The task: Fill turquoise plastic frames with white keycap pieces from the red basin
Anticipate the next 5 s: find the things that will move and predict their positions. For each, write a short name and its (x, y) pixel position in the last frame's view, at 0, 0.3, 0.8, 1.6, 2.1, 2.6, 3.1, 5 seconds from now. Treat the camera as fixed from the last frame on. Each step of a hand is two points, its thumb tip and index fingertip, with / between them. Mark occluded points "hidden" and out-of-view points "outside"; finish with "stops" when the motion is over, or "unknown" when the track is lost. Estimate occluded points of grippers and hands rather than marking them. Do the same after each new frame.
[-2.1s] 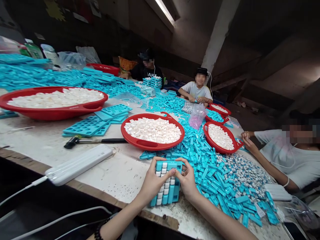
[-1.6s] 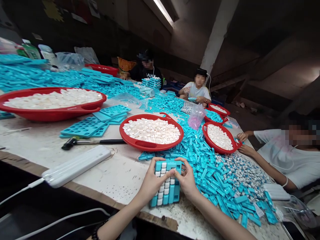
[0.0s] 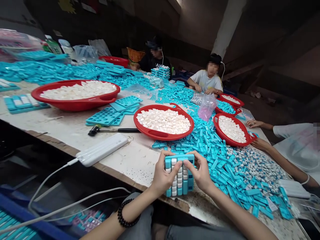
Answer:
turquoise keyboard frame with white keys: (179, 175) (180, 175) (177, 174) (173, 213) (169, 211) (172, 187) (177, 185) (185, 180)
left hand: (178, 161)/(173, 158) (178, 158)/(174, 156) (176, 157)/(173, 155) (193, 187)/(182, 175) (187, 181)/(177, 174) (191, 173)/(186, 165) (180, 193)/(192, 172) (191, 170)/(196, 163)
right hand: (183, 160)/(185, 160) (185, 158)/(184, 158) (178, 166)/(180, 161) (238, 156)/(234, 153) (228, 150)/(231, 149) (231, 148)/(234, 149) (215, 173)/(215, 167) unknown

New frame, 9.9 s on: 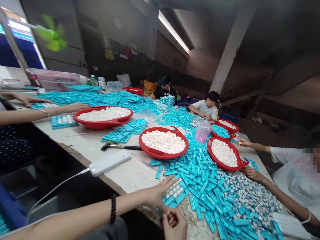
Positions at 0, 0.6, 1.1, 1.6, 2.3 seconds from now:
left hand: (166, 225)/(178, 181) (170, 219)/(177, 184) (172, 217)/(179, 183) (169, 216)/(179, 181) (170, 221)/(182, 185)

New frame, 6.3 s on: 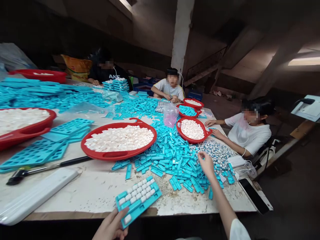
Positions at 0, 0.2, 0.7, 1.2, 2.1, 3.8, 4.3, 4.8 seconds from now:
turquoise keyboard frame with white keys: hidden (139, 194) (147, 193) (147, 193) (147, 191) (148, 194) stops
small white printed keycap: hidden hidden (200, 147) (157, 198) hidden (159, 196) stops
right hand: (198, 155)/(197, 156) (206, 147)/(205, 145) (200, 149)/(200, 147) (154, 201)/(155, 197) (150, 204)/(146, 203) unknown

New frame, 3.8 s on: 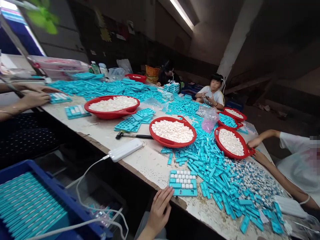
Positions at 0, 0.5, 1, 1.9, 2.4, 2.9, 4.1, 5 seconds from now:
left hand: (165, 201)/(174, 190) (166, 202)/(174, 190) (165, 200)/(174, 190) (168, 199)/(175, 188) (175, 196)/(182, 187) (176, 197)/(183, 189) (171, 197)/(185, 191) (179, 192)/(183, 192)

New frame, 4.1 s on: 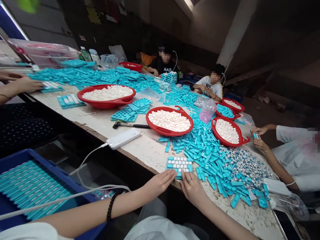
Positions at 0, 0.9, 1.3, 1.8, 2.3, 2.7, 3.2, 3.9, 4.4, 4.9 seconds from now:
turquoise keyboard frame with white keys: (179, 167) (181, 167) (181, 167) (181, 166) (180, 166) (181, 165) (182, 166) (180, 165) (181, 162) (186, 165)
left hand: (168, 180)/(181, 175) (175, 176)/(179, 175) (174, 176)/(178, 176) (169, 181)/(180, 175) (170, 179)/(179, 175) (176, 172)/(179, 171) (178, 171)/(179, 171) (173, 180)/(179, 175) (172, 184)/(181, 172) (177, 181)/(181, 167)
right hand: (182, 182)/(179, 170) (185, 176)/(182, 173) (184, 175)/(181, 173) (186, 178)/(180, 173) (186, 178)/(181, 173) (185, 173)/(181, 171) (185, 173)/(182, 172) (185, 177)/(180, 173) (184, 180)/(179, 173) (200, 165)/(197, 162)

